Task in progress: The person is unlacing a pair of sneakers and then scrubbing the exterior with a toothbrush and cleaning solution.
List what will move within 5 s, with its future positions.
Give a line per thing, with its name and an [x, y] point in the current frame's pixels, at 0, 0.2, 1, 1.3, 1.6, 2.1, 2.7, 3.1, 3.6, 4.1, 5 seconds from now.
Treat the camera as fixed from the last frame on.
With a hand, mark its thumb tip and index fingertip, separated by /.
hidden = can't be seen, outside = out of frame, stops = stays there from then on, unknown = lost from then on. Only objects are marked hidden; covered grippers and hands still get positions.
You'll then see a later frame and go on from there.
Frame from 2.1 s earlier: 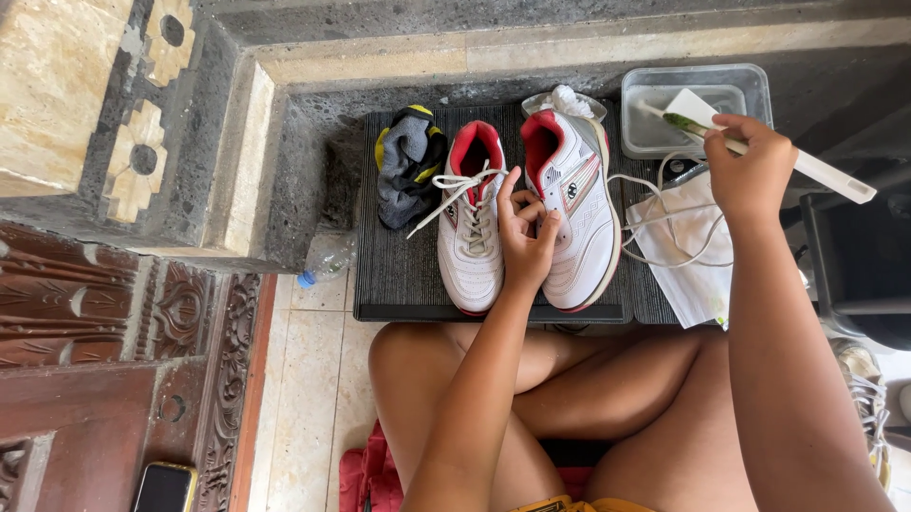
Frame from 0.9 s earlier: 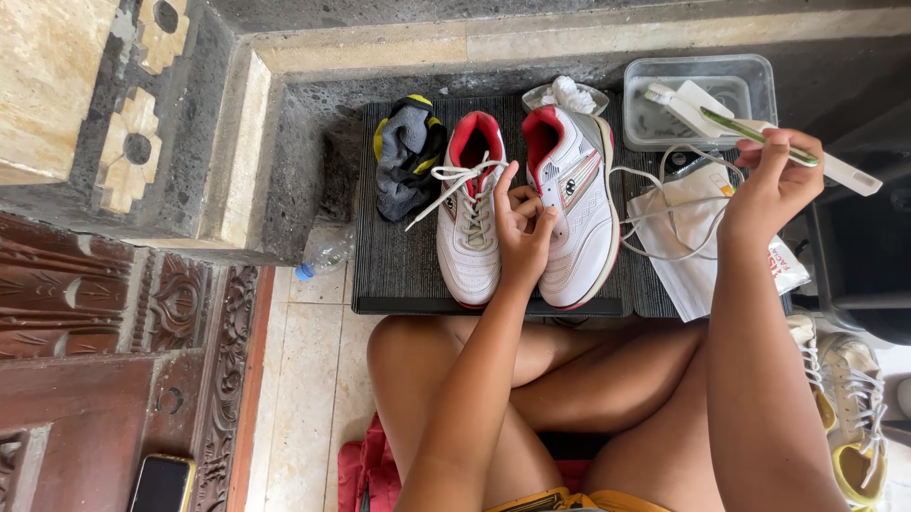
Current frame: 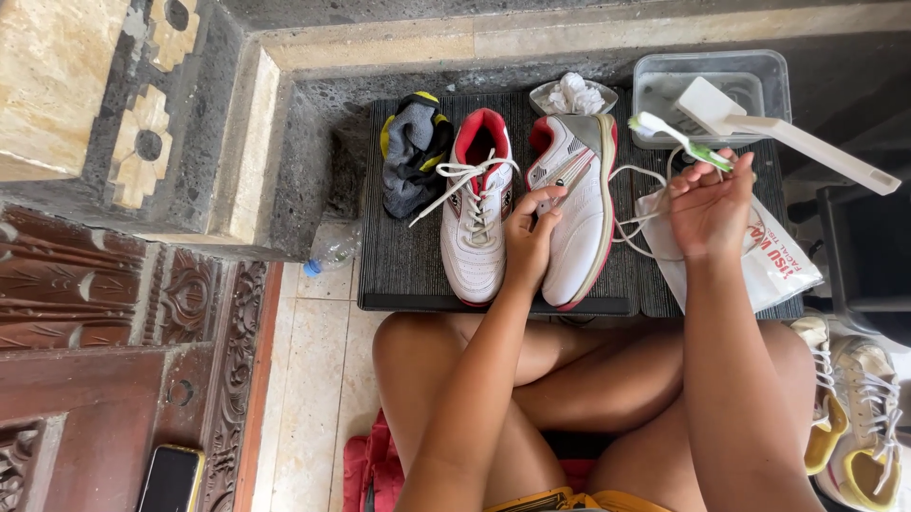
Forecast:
green and white toothbrush: [690, 146] [684, 153] [673, 185] [675, 190] [674, 185] [678, 193] [679, 192] [678, 190] [678, 191] [676, 184] [680, 196]
left hand: [555, 212]/[563, 194] [557, 213]/[564, 201] [572, 210]/[555, 203] stops
right hand: [750, 154]/[724, 156] [734, 158]/[720, 167] [714, 169]/[697, 176] stops

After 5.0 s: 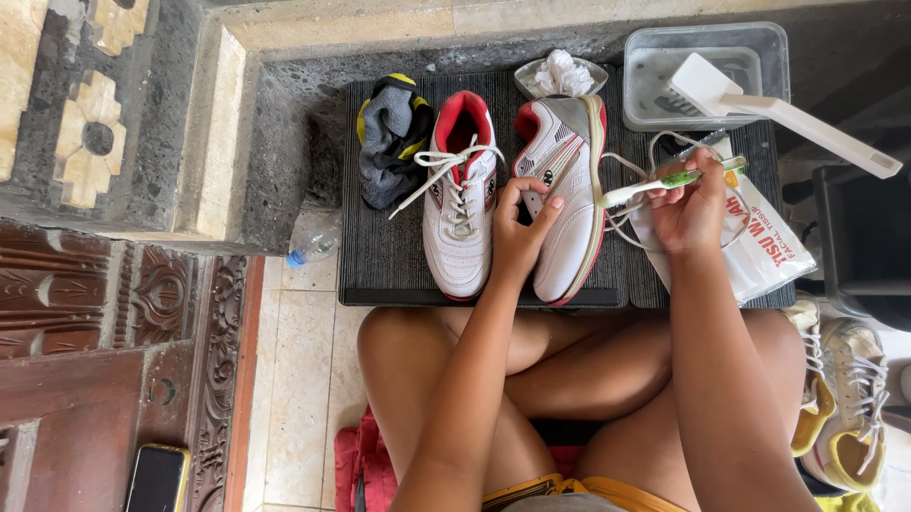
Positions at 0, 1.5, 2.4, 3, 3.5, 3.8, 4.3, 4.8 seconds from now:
green and white toothbrush: [673, 181] [673, 173] [674, 179] [668, 181] [722, 110] stops
right hand: [704, 148]/[689, 166] [707, 146]/[691, 164] [705, 147]/[690, 166] [697, 149]/[684, 167] [760, 126]/[741, 129] [754, 107]/[734, 111] [741, 92]/[722, 110] [740, 75]/[726, 124]

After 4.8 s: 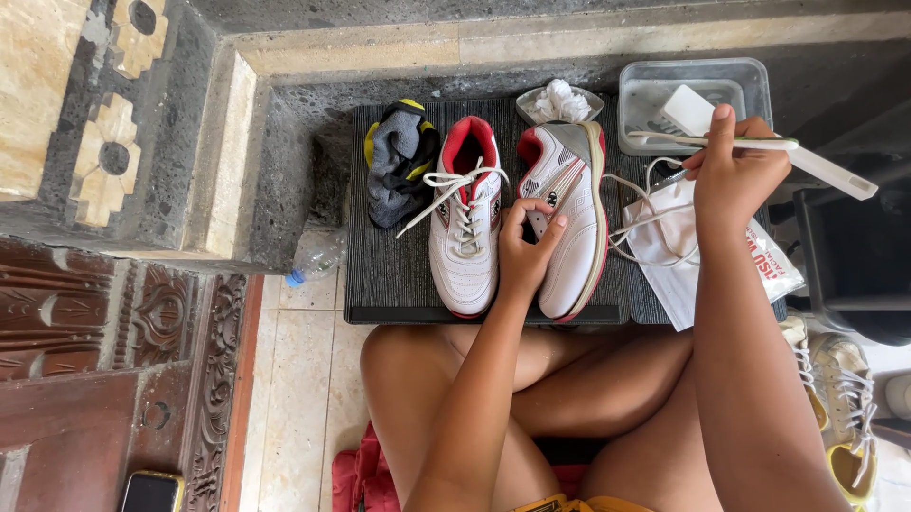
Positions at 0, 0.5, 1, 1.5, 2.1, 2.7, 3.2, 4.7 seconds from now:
green and white toothbrush: [712, 141] [735, 146] [670, 175] [670, 182] [671, 174] [671, 175] [669, 182] [671, 174]
right hand: [725, 104]/[714, 148] [770, 122]/[744, 145] [701, 165]/[678, 167] [705, 165]/[676, 172] [707, 164]/[681, 168] stops

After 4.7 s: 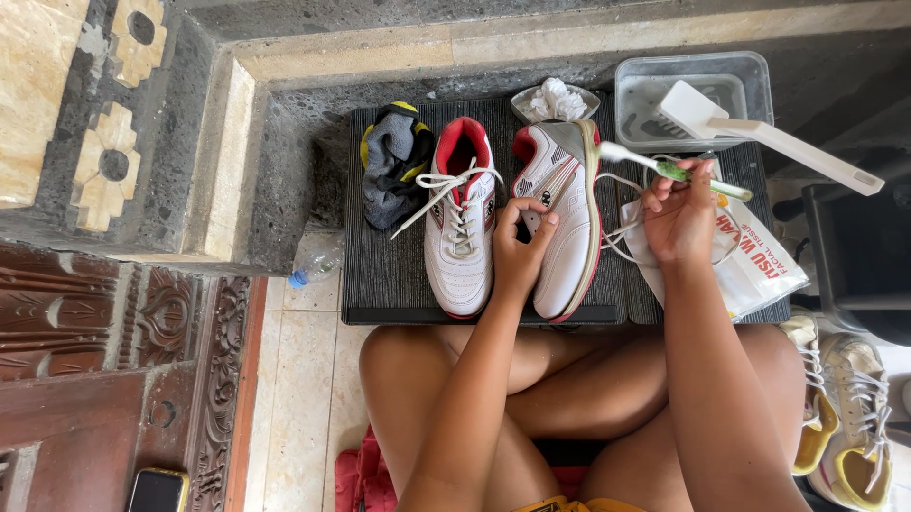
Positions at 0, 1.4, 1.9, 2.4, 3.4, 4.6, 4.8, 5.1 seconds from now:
green and white toothbrush: [672, 171] [672, 174] [670, 173] [669, 188] [666, 192] [674, 182] [673, 199] [665, 204]
right hand: [715, 162]/[683, 163] [716, 164]/[683, 166] [707, 163]/[680, 166] [704, 166]/[678, 178] [693, 166]/[671, 180] [716, 158]/[704, 171] [711, 168]/[699, 180] [698, 172]/[697, 188]

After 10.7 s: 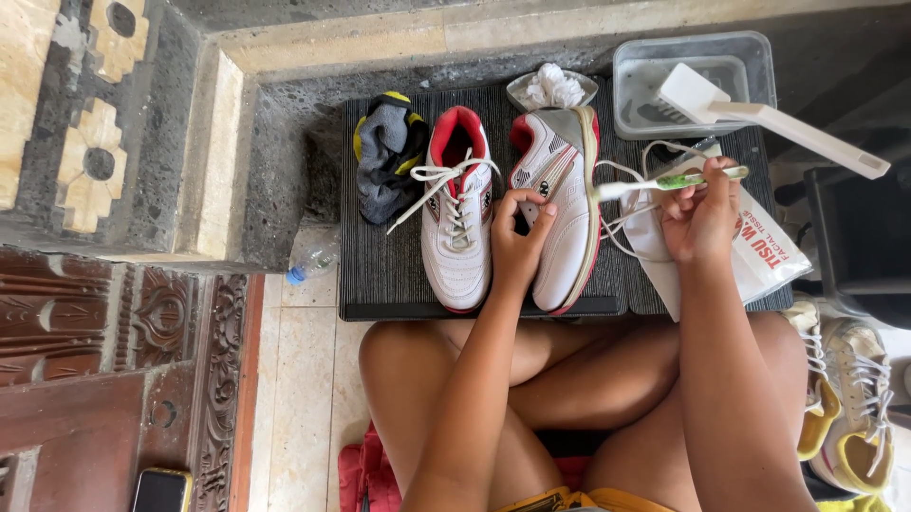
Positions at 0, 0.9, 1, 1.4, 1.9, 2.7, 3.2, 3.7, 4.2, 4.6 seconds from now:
green and white toothbrush: [670, 182] [674, 162] [674, 163] [671, 175] [673, 157] [672, 187] [671, 161] stops
right hand: [709, 159]/[714, 169] [721, 159]/[723, 164] stops

